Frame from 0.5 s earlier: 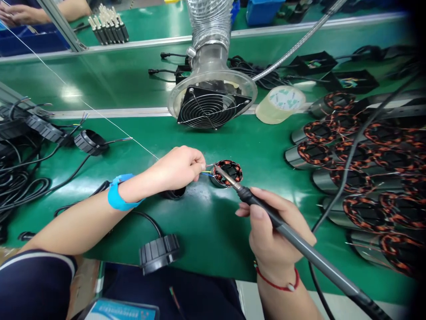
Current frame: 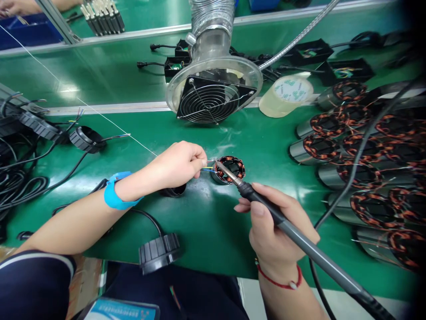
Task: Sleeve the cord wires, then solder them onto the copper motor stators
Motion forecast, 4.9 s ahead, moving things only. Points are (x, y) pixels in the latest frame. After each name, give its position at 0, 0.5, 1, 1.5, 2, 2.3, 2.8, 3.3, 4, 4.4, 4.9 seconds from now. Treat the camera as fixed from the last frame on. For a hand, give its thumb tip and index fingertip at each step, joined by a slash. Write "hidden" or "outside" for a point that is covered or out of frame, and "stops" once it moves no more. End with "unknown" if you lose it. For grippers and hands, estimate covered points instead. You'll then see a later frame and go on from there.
soldering iron: (280, 220) (276, 220) (280, 222) (251, 182) (244, 183) (235, 182) (248, 184) (243, 185) (287, 232) (276, 231) (277, 233)
left hand: (204, 164)/(201, 173) (205, 163)/(201, 173) (204, 162)/(201, 172) (205, 160)/(200, 171) (204, 160)/(200, 171) (201, 159)/(202, 162) (210, 171)/(212, 176) (205, 164)/(203, 172) stops
right hand: (247, 202)/(255, 186) (246, 203)/(252, 186) (247, 202)/(255, 184) (224, 169)/(232, 143) (221, 172)/(234, 148) (215, 171)/(223, 149) (220, 170)/(237, 145) (220, 173)/(226, 146) (253, 208)/(263, 195) (245, 209)/(255, 196) (246, 211)/(255, 197)

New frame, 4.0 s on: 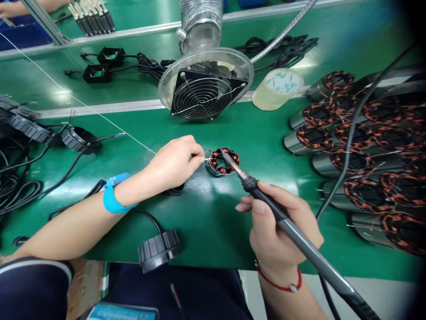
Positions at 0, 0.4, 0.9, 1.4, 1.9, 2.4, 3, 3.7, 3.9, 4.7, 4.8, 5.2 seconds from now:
soldering iron: (283, 220) (273, 220) (274, 222) (277, 205) (240, 179) (236, 179) (244, 173) (249, 178) (272, 213) (278, 224) stops
right hand: (250, 199)/(258, 185) (242, 201)/(250, 187) (243, 203)/(251, 188) (245, 190)/(262, 162) (217, 172)/(225, 146) (215, 167)/(225, 142) (215, 168)/(225, 138) (223, 170)/(233, 141) (243, 197)/(254, 174) (246, 204)/(253, 195) stops

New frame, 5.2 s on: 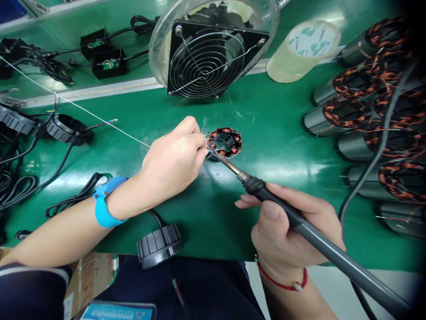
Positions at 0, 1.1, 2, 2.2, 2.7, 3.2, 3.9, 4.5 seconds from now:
soldering iron: (298, 222) (296, 223) (254, 157) (246, 156) (234, 152) (233, 163) (243, 165) (241, 164)
copper-wound motor stator: (224, 143) (224, 143) (224, 143) (222, 143) (217, 144) (216, 153) (221, 155) (219, 156)
black power cord with cap: hidden hidden hidden hidden (168, 174) (171, 165) (166, 160) (161, 163)
left hand: (203, 148)/(202, 159) (200, 146)/(200, 158) (200, 146)/(200, 155) (200, 146)/(200, 155) (190, 150)/(184, 157) (208, 142)/(202, 148) (208, 139)/(201, 146) (204, 153)/(194, 156)
right hand: (258, 200)/(263, 189) (256, 202)/(265, 188) (223, 157)/(229, 120) (222, 155)/(224, 122) (215, 156)/(218, 121) (210, 165)/(216, 134) (220, 161)/(226, 127) (218, 162)/(225, 129)

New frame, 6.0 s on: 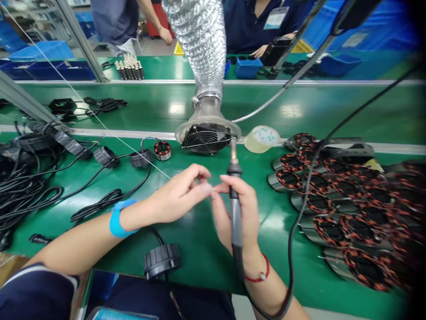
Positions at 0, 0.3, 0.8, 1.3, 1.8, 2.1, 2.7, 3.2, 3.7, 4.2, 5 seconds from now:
soldering iron: (235, 212) (330, 225) (278, 188) (221, 212) (215, 212) (214, 213) (226, 208) (226, 210) (247, 213) (213, 214) (226, 233)
copper-wound motor stator: hidden hidden hidden (203, 202) (201, 205) (201, 204) (211, 198) (212, 198) (217, 196) stops
black power cord with cap: (162, 260) (162, 260) (162, 260) (162, 260) (162, 260) (162, 260) (162, 260) (162, 260) (169, 221) (172, 232) (179, 214)
thin silver solder wire: (97, 117) (110, 127) (104, 111) (102, 120) (112, 120) (119, 121) (125, 128) stops
left hand: (210, 184)/(208, 184) (187, 199)/(191, 203) (192, 201)/(197, 204) (186, 190)/(184, 195) (199, 189)/(195, 195) (188, 205)/(182, 211) (195, 208)/(194, 210) (193, 213)/(194, 216) (179, 203)/(180, 210) (184, 215)/(190, 221) (189, 223)/(185, 226)
right hand: (213, 193)/(218, 178) (300, 203)/(314, 187) (268, 187)/(270, 176) (214, 213)/(206, 195) (200, 215)/(200, 194) (200, 215)/(199, 194) (203, 208)/(214, 189) (213, 210)/(214, 188) (228, 207)/(232, 187) (197, 204)/(194, 188) (201, 226)/(203, 201)

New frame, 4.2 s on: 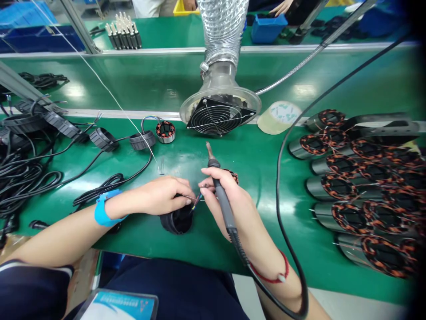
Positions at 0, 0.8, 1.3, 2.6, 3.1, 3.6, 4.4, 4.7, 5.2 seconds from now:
soldering iron: (223, 200) (239, 222) (250, 217) (277, 207) (279, 222) (279, 221) (279, 221) (272, 199) (237, 190)
black power cord with cap: (177, 218) (185, 200) (187, 200) (180, 202) stops
left hand: (190, 201)/(196, 207) (195, 209)/(190, 212) (197, 217)/(191, 218) (204, 177)/(202, 182) (202, 176)/(203, 181) (206, 173)/(203, 180) stops
right hand: (205, 190)/(202, 173) (209, 213)/(212, 187) (217, 210)/(224, 189) (248, 192)/(256, 170) (250, 209)/(255, 195) unknown

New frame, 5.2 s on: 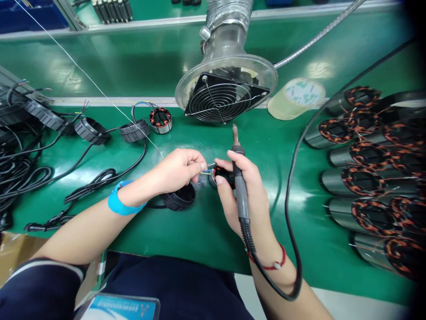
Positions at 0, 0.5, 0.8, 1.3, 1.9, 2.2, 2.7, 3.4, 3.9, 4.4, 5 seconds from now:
soldering iron: (240, 187) (235, 190) (244, 191) (284, 229) (282, 257) (280, 257) (276, 255) (258, 203) (244, 203) (247, 202) (253, 206)
black power cord with cap: (178, 197) (179, 201) (179, 200) (181, 204) (183, 203) (183, 203) (181, 201) (181, 201) (180, 201) (183, 205) (186, 205)
left hand: (205, 168)/(202, 175) (201, 166)/(200, 170) (206, 173)/(204, 180) (203, 177)/(204, 185) (202, 176)/(205, 183) (202, 176)/(206, 183) (206, 175)/(206, 183) (206, 173)/(207, 180) (209, 176)/(207, 183) (207, 175)/(206, 180) (208, 179)/(210, 186)
right hand: (218, 180)/(228, 153) (213, 179)/(221, 155) (216, 178)/(231, 152) (254, 210)/(271, 193) (246, 230)/(259, 221) (244, 231)/(256, 221) (239, 231)/(251, 220) (232, 188)/(239, 164) (223, 187)/(234, 165) (221, 188)/(236, 164) (227, 192)/(234, 166)

